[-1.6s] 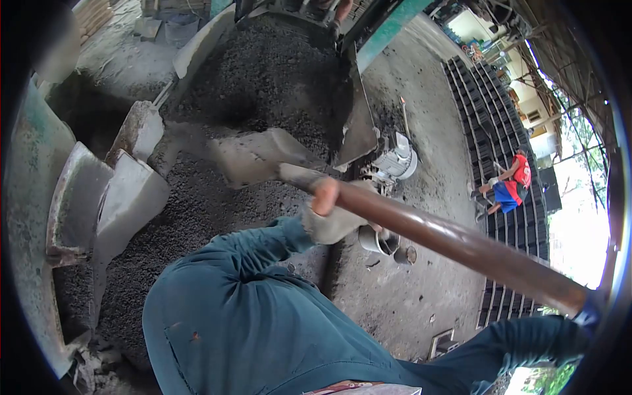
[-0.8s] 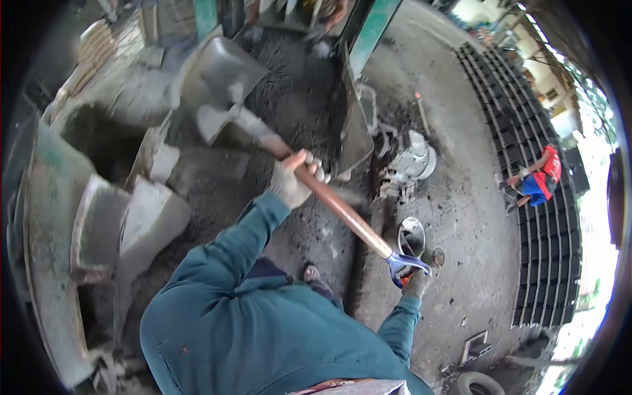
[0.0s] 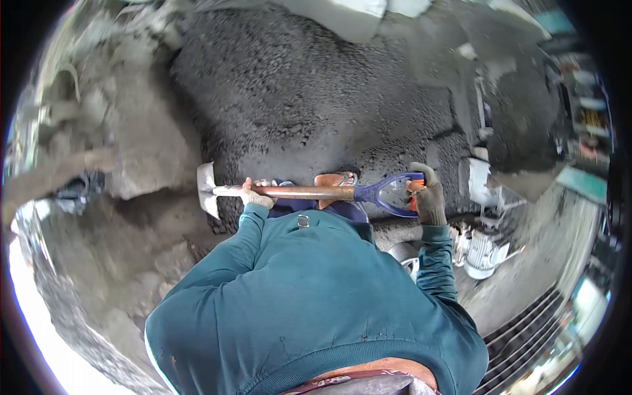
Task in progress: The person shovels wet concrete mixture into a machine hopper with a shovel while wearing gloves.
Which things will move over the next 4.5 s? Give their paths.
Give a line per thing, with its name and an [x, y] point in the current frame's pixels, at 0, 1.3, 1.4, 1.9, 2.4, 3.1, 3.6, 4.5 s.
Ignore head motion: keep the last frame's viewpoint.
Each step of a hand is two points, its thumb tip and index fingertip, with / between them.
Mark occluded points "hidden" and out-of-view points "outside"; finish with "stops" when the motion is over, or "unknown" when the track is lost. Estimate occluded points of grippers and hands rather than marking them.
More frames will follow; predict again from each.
shovel with wooden shaft and blue handle: [291, 193] [276, 175] [277, 173] [288, 167] [276, 192] [201, 256] [219, 223] [210, 275]
left hand: [249, 178]/[256, 184] [308, 172]/[312, 172] [309, 167]/[311, 166] [258, 183]/[281, 185] [227, 235]/[235, 237] [173, 305]/[177, 306] [204, 279]/[208, 283] [206, 329]/[208, 329]
right hand: [409, 184]/[412, 168] [340, 187]/[340, 190] [354, 175]/[346, 183] [284, 151]/[286, 157] [295, 167]/[296, 166] [210, 241]/[213, 240] [228, 211]/[231, 209] [215, 260]/[222, 257]

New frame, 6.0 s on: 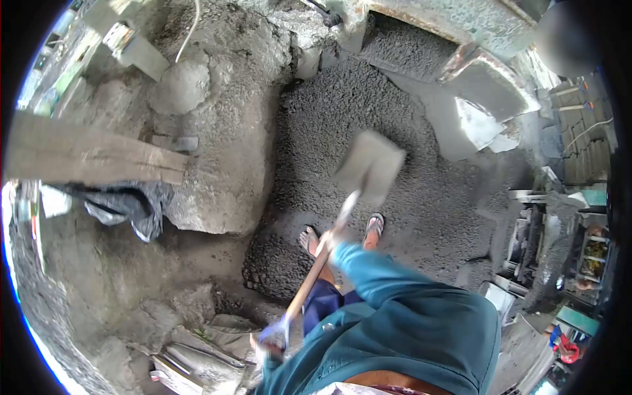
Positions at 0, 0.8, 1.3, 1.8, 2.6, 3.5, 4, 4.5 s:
shovel with wooden shaft and blue handle: [324, 252] [332, 239] [486, 217] [560, 225] [300, 253] [454, 235] [570, 266] [523, 278]
left hand: [252, 325]/[264, 330] [256, 297]/[267, 305] [364, 209]/[370, 227] [489, 236]/[480, 225] [249, 289]/[255, 296] [331, 250]/[341, 260] [548, 287]/[555, 272] [435, 264]/[430, 271]
right hand: [326, 231]/[324, 233] [343, 208]/[344, 210] [509, 203]/[507, 205] [577, 215]/[573, 212] [305, 232]/[305, 235] [475, 215]/[474, 219] [574, 253]/[571, 256] [543, 267]/[541, 264]

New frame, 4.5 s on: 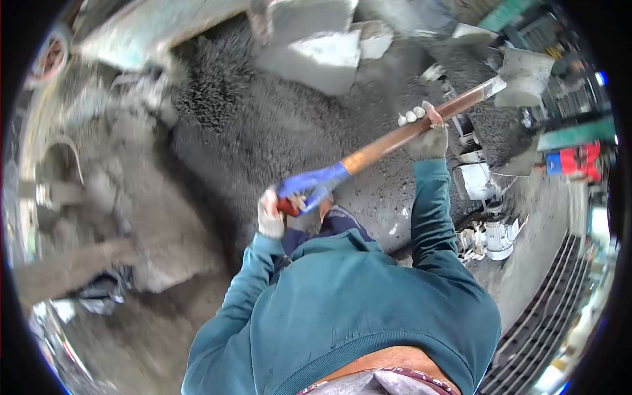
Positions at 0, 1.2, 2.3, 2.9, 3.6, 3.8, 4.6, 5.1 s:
shovel with wooden shaft and blue handle: [400, 136] [301, 244] [459, 139] [381, 209] [316, 256] [323, 245] [324, 216] [315, 217]
left hand: [271, 193]/[291, 200] [273, 306]/[284, 309] [392, 199]/[392, 186] [304, 286]/[294, 290] [293, 349]/[294, 335] [292, 299]/[305, 295] [270, 220]/[272, 222] [276, 180]/[276, 185]
right hand: [426, 109]/[424, 108] [296, 227]/[298, 229] [478, 121]/[476, 126] [384, 202]/[378, 195] [301, 246]/[302, 249] [307, 249]/[313, 253] [437, 180]/[427, 174] [408, 268]/[411, 270]

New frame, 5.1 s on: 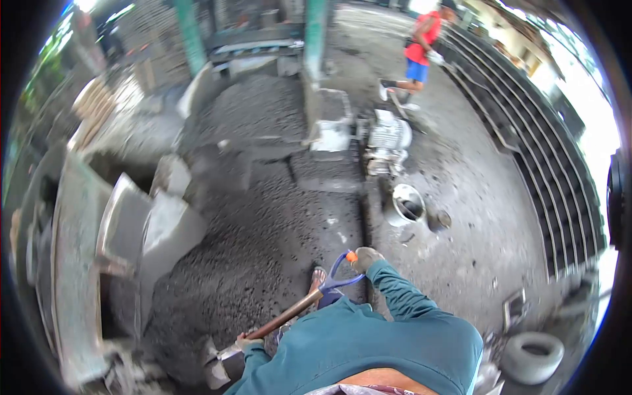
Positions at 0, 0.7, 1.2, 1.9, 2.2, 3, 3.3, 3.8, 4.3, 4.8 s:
shovel with wooden shaft and blue handle: [275, 322] [310, 230] [319, 198] [275, 111] [300, 178] [280, 126] [300, 104] [253, 79] [277, 97] [300, 211]
left hand: [239, 332]/[243, 333] [299, 204]/[296, 208] [317, 164]/[315, 167] [276, 92]/[272, 96] [299, 146]/[295, 150] [283, 101]/[280, 105] [286, 86]/[291, 92] [243, 99]/[281, 97] [258, 81]/[263, 85] [273, 187]/[277, 191]
right hand: [354, 263]/[359, 259] [409, 284]/[408, 284] [424, 305]/[419, 304] [322, 194]/[321, 195] [362, 293]/[360, 291] [312, 208]/[313, 212] [444, 204]/[459, 193] outside [387, 135]/[382, 131] [396, 223]/[394, 224]

